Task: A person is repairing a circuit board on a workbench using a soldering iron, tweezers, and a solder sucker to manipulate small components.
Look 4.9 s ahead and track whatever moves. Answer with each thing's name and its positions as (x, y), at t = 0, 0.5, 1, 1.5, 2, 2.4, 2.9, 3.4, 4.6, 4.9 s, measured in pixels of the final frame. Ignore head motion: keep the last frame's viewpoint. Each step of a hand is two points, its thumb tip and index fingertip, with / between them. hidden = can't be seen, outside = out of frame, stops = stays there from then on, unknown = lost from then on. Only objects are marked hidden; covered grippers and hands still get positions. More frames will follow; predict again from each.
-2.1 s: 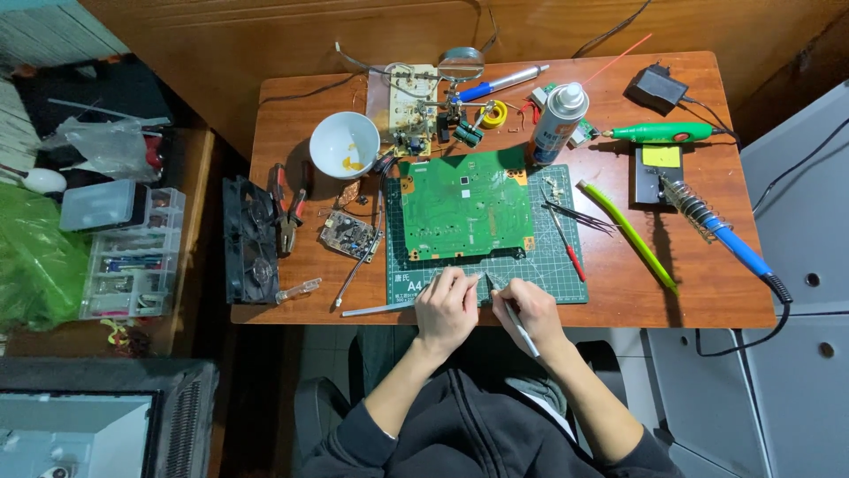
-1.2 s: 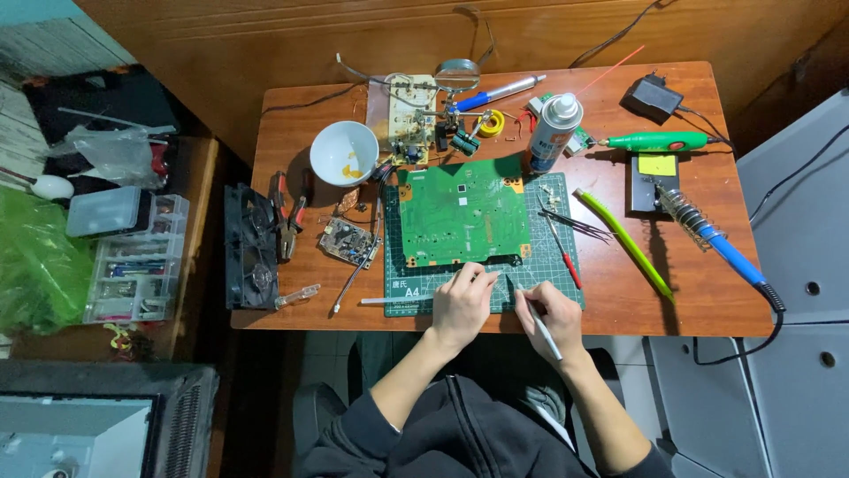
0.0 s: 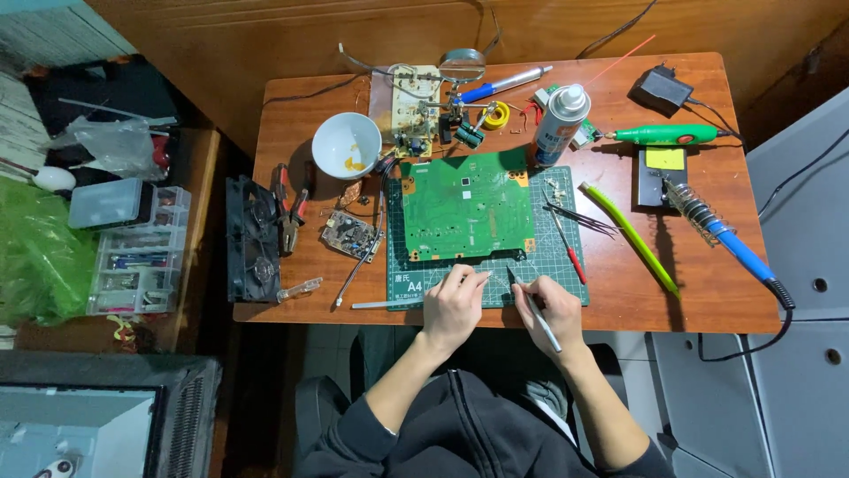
silver craft knife: (535, 309) (534, 307) (536, 308) (531, 313) (521, 314) (509, 320) stops
long translucent strip: (421, 300) (414, 304) (411, 305) stops
left hand: (483, 279)/(484, 280) (478, 281)/(480, 280) (475, 280)/(476, 281) (469, 282)/(471, 281) (472, 284)/(471, 283) (472, 283)/(472, 284) (473, 284)/(473, 289) stops
right hand: (516, 286)/(525, 296) (514, 284)/(520, 289) (519, 284)/(524, 288) (512, 289)/(517, 296) (501, 290)/(509, 296) (492, 296)/(500, 306) (491, 298)/(502, 312) stops

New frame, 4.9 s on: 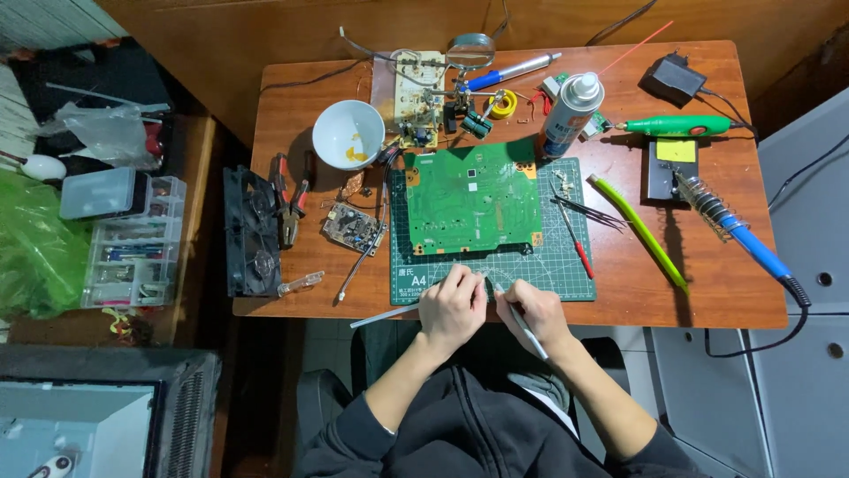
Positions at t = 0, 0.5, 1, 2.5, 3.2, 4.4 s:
silver craft knife: (517, 317) (516, 313) (511, 313) (514, 316) (548, 304) (549, 314)
right hand: (505, 295)/(513, 308) (499, 291)/(511, 304) (498, 293)/(505, 304) (502, 295)/(508, 305) (531, 277)/(535, 282) (539, 291)/(531, 294)

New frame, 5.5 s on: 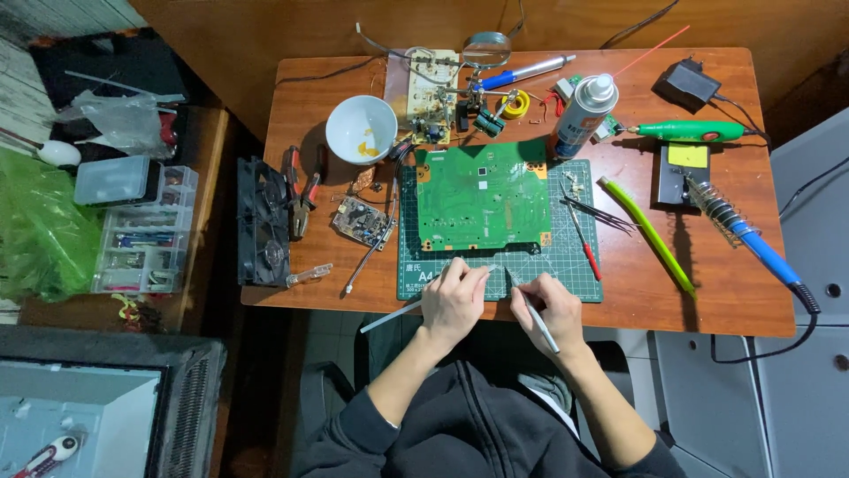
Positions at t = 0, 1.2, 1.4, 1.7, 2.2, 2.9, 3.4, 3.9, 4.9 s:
silver craft knife: (532, 311) (518, 314) (517, 312) (517, 310) (517, 308) (518, 312) (525, 315) (520, 315) (566, 312)
long translucent strip: (421, 303) (421, 302) (421, 300) (422, 298) (422, 300) (422, 300) (420, 300) (420, 301) (383, 298)
left hand: (487, 275)/(485, 274) (488, 275)/(487, 274) (488, 276)/(488, 275) (489, 277)/(487, 277) (489, 277)/(487, 278) (490, 275)/(485, 281) (488, 276)/(485, 281) (487, 277)/(485, 280) (443, 268)/(444, 267)
right hand: (513, 288)/(521, 293) (504, 290)/(512, 301) (502, 291)/(512, 299) (503, 288)/(511, 297) (501, 285)/(509, 295) (504, 291)/(514, 301) (506, 288)/(516, 303) (504, 291)/(513, 301) (553, 281)/(559, 286)

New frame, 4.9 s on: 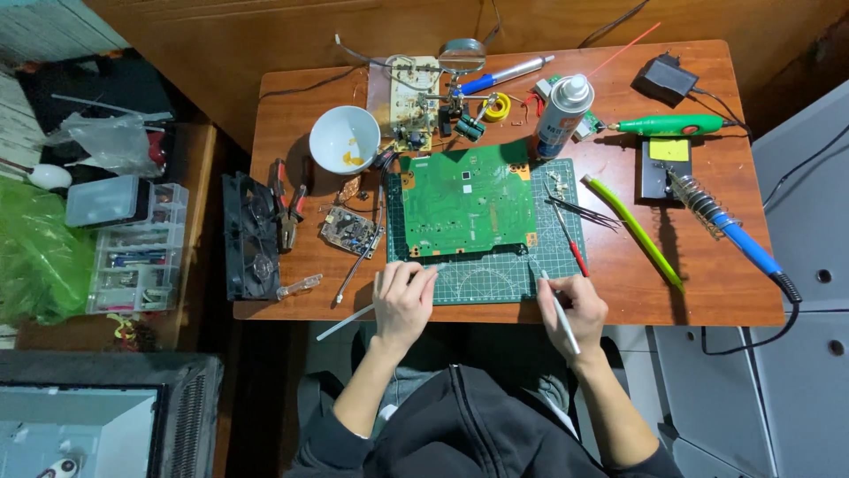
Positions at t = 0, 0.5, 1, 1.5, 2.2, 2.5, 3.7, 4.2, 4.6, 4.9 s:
silver craft knife: (557, 311) (556, 305) (564, 304) (571, 304) (559, 257) (554, 253) (554, 246) stops
black tweezers: (584, 212) (584, 212) (584, 212) (584, 212) (584, 212) (584, 212) (580, 210) (578, 209) (582, 247) (482, 291)
left hand: (432, 272)/(433, 272) (480, 275)/(479, 271) (487, 285)/(485, 279) (487, 286)/(487, 280) (487, 285)/(482, 286) (489, 285)/(484, 286) (488, 286)/(484, 286) (486, 286)/(483, 288) (487, 285)/(483, 288) (479, 278)/(492, 288)
right hand: (542, 281)/(548, 286) (538, 282)/(543, 285) (540, 281)/(541, 281) (547, 280)/(552, 271) (542, 266)/(547, 249) (529, 281)/(543, 246) (592, 217)/(597, 209) (588, 215)/(589, 209) (573, 240)/(569, 236) (500, 287)/(493, 283)

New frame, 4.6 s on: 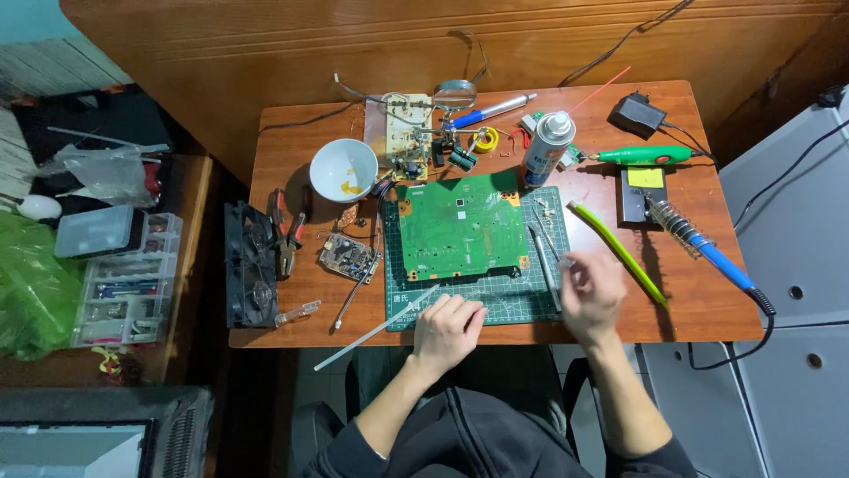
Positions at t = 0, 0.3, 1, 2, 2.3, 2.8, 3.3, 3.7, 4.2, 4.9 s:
black tweezers: (573, 270) (482, 314) (499, 292) (510, 295) (509, 294) (509, 295) (495, 296) (450, 283) stops
blue soldering iron: (708, 251) (708, 251) (708, 251) (729, 264) (749, 279) (791, 314) (776, 324) (607, 269) (585, 266) (584, 273)
left hand: (484, 308)/(481, 312) (478, 301)/(491, 310) (492, 298)/(505, 289) (498, 305)/(508, 298) (497, 306)/(507, 298) (497, 307)/(508, 299) (490, 304)/(498, 303) (446, 293)/(456, 290) stops
right hand: (564, 263)/(561, 260) (498, 309)/(491, 306) (570, 284)/(596, 269) (757, 280)/(751, 271) (785, 301)/(774, 291) (838, 350)/(826, 334) outside/(810, 344) (637, 267)/(634, 270) (613, 268)/(587, 252) (614, 269)/(583, 261)

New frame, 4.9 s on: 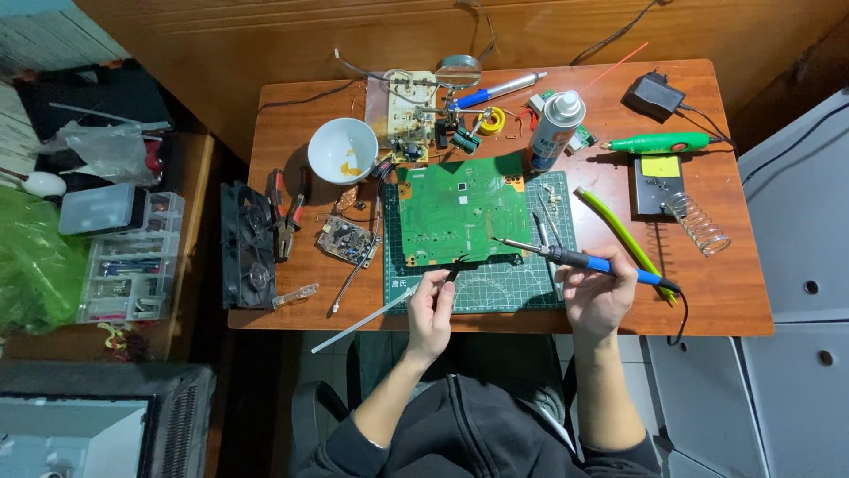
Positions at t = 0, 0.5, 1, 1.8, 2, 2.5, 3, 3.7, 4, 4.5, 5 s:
black tweezers: (452, 274) (452, 275) (453, 276) (476, 283) (487, 282) (489, 283) (495, 280) (488, 281) stops
blue soldering iron: (589, 263) (569, 256) (566, 254) (585, 257) (588, 264) (620, 267) (615, 265) (605, 272) (602, 283) (592, 290) (590, 289)
left hand: (447, 285)/(456, 280) (449, 286)/(458, 281) (449, 286)/(456, 282) (473, 287)/(479, 281) (486, 286)/(491, 282) (489, 283)/(492, 280) (494, 279)/(498, 276) (486, 280)/(491, 277) stops
right hand: (620, 259)/(589, 251) (601, 262)/(566, 237) (599, 265)/(566, 236) (582, 244)/(576, 222) (578, 243)/(581, 240) (619, 240)/(609, 250) (613, 237)/(602, 245) (601, 251)/(589, 253) (600, 261)/(589, 264) (582, 262)/(574, 271) (579, 263)/(571, 271)

